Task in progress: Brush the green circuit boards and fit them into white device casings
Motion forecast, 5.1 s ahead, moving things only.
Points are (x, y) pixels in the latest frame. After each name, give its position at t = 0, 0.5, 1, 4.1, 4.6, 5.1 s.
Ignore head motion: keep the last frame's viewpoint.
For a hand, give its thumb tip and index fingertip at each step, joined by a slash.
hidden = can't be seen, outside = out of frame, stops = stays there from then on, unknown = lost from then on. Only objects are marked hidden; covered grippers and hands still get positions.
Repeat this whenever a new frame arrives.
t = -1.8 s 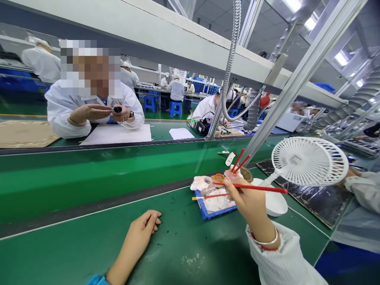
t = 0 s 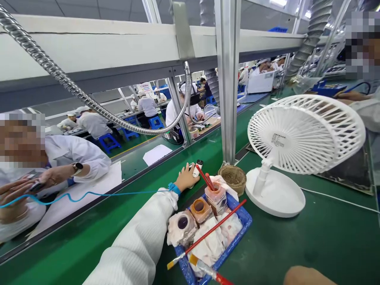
white device casing: hidden (183, 179) (123, 188) hidden hidden hidden
green circuit board: hidden (175, 176) (140, 195) hidden hidden hidden

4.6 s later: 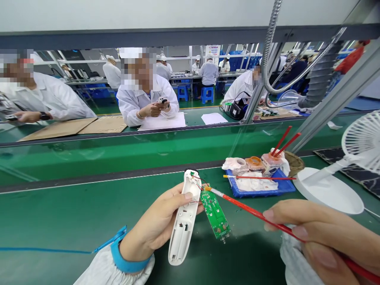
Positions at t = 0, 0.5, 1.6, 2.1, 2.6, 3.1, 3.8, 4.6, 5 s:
red-handled brush: (284, 202) (292, 187) (263, 188) stops
white device casing: (185, 218) (179, 214) (190, 203) (201, 187) (195, 185) (196, 184) (199, 204) (205, 202) (201, 202)
green circuit board: (215, 212) (210, 207) (213, 206) (220, 211) (211, 203) (211, 201) (209, 195) (209, 196) (205, 196)
left hand: (197, 194)/(202, 187) (188, 190)/(193, 181) (196, 186)/(187, 164) (194, 197)/(209, 180) (187, 196)/(205, 185) (202, 194)/(207, 187) (205, 189)/(196, 167) (204, 187)/(201, 172) (210, 191)/(201, 178)

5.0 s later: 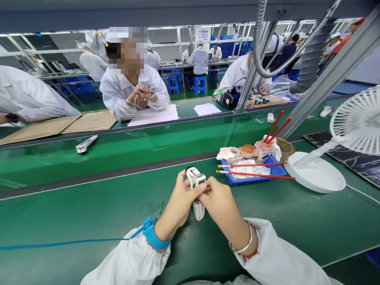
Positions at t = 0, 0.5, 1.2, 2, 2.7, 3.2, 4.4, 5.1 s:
white device casing: (197, 194) (192, 193) (194, 185) (191, 191) (190, 198) (189, 198) (186, 199) (182, 199)
green circuit board: (200, 187) (192, 184) (197, 190) (194, 190) (191, 193) (190, 193) (188, 190) (186, 191)
left hand: (204, 182)/(195, 170) (198, 178)/(195, 173) (204, 191)/(193, 166) (200, 180)/(196, 167) (197, 174)/(196, 174) stops
right hand: (199, 188)/(205, 192) (199, 189)/(199, 196) (207, 194)/(201, 190) (205, 188)/(203, 193) (198, 186)/(199, 191) (199, 189)/(196, 186) (196, 203)/(198, 210) (201, 210)/(193, 211)

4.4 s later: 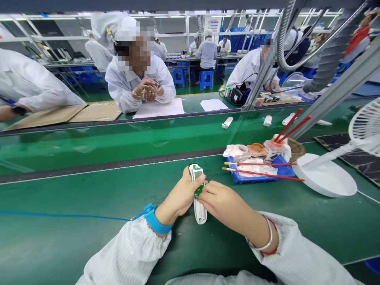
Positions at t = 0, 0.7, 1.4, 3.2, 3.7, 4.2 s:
red-handled brush: (264, 174) (264, 174) (264, 174) (264, 174) (264, 174) (284, 186)
white device casing: (198, 194) (196, 193) (199, 188) (190, 138) (164, 141) (131, 144)
green circuit board: (198, 185) (197, 185) (199, 181) (191, 135) (165, 138) (133, 141)
left hand: (206, 173)/(201, 171) (204, 172)/(197, 171) (208, 176)/(207, 175) (199, 122)/(195, 121) (230, 118)/(227, 116) (243, 119)/(240, 119)
right hand: (202, 198)/(203, 206) (207, 205)/(198, 206) (198, 186)/(196, 189) (266, 173)/(259, 172) (266, 166)/(259, 169) (269, 171)/(257, 178)

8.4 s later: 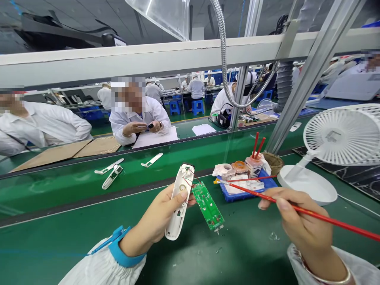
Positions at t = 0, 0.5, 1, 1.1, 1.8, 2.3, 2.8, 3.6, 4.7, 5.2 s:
red-handled brush: (288, 206) (269, 210) (260, 212) (260, 211) (251, 185) (244, 183) stops
white device casing: (180, 202) (186, 196) (185, 199) (184, 199) (175, 201) (193, 198) (195, 192) (202, 204) (206, 203) (205, 203)
green circuit board: (208, 206) (210, 201) (208, 204) (208, 205) (196, 200) (214, 205) (207, 212) (208, 202) (211, 195) (209, 193)
left hand: (190, 189)/(193, 190) (195, 185)/(198, 187) (193, 189)/(196, 191) (193, 190)/(197, 193) (181, 186)/(183, 191) (197, 192)/(199, 192) (195, 199)/(205, 189) (201, 196)/(209, 183) (208, 200)/(201, 175) (207, 200)/(201, 175)
right hand: (275, 202)/(270, 202) (271, 215)/(265, 209) (263, 218)/(257, 214) (263, 216)/(256, 212) (247, 179)/(250, 191) (217, 196)/(205, 199) (204, 216)/(200, 206) (205, 200)/(203, 193) (207, 192)/(211, 190) (205, 191)/(209, 190)

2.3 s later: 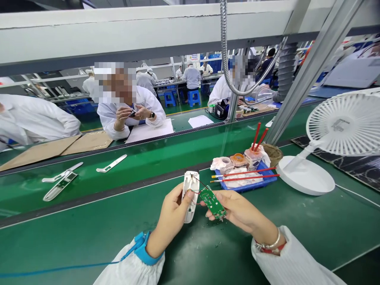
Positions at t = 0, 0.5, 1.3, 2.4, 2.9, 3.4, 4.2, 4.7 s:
white device casing: (190, 196) (192, 189) (199, 201) (204, 201) (203, 201) (203, 202) (203, 202) (201, 198)
green circuit board: (213, 203) (206, 210) (206, 199) (209, 191) (207, 189) (203, 194) (203, 196) (204, 191)
left hand: (194, 190)/(196, 189) (192, 197)/(202, 186) (198, 193)/(206, 179) (206, 198)/(199, 171) (205, 197)/(198, 171) (207, 191)/(204, 178) (201, 185)/(202, 179) (200, 186)/(197, 177)
right hand: (216, 194)/(203, 197) (202, 215)/(198, 203) (203, 197)/(200, 190) (205, 188)/(210, 186) (202, 188)/(207, 186) (207, 196)/(202, 188) (203, 201)/(203, 186) (203, 193)/(205, 183)

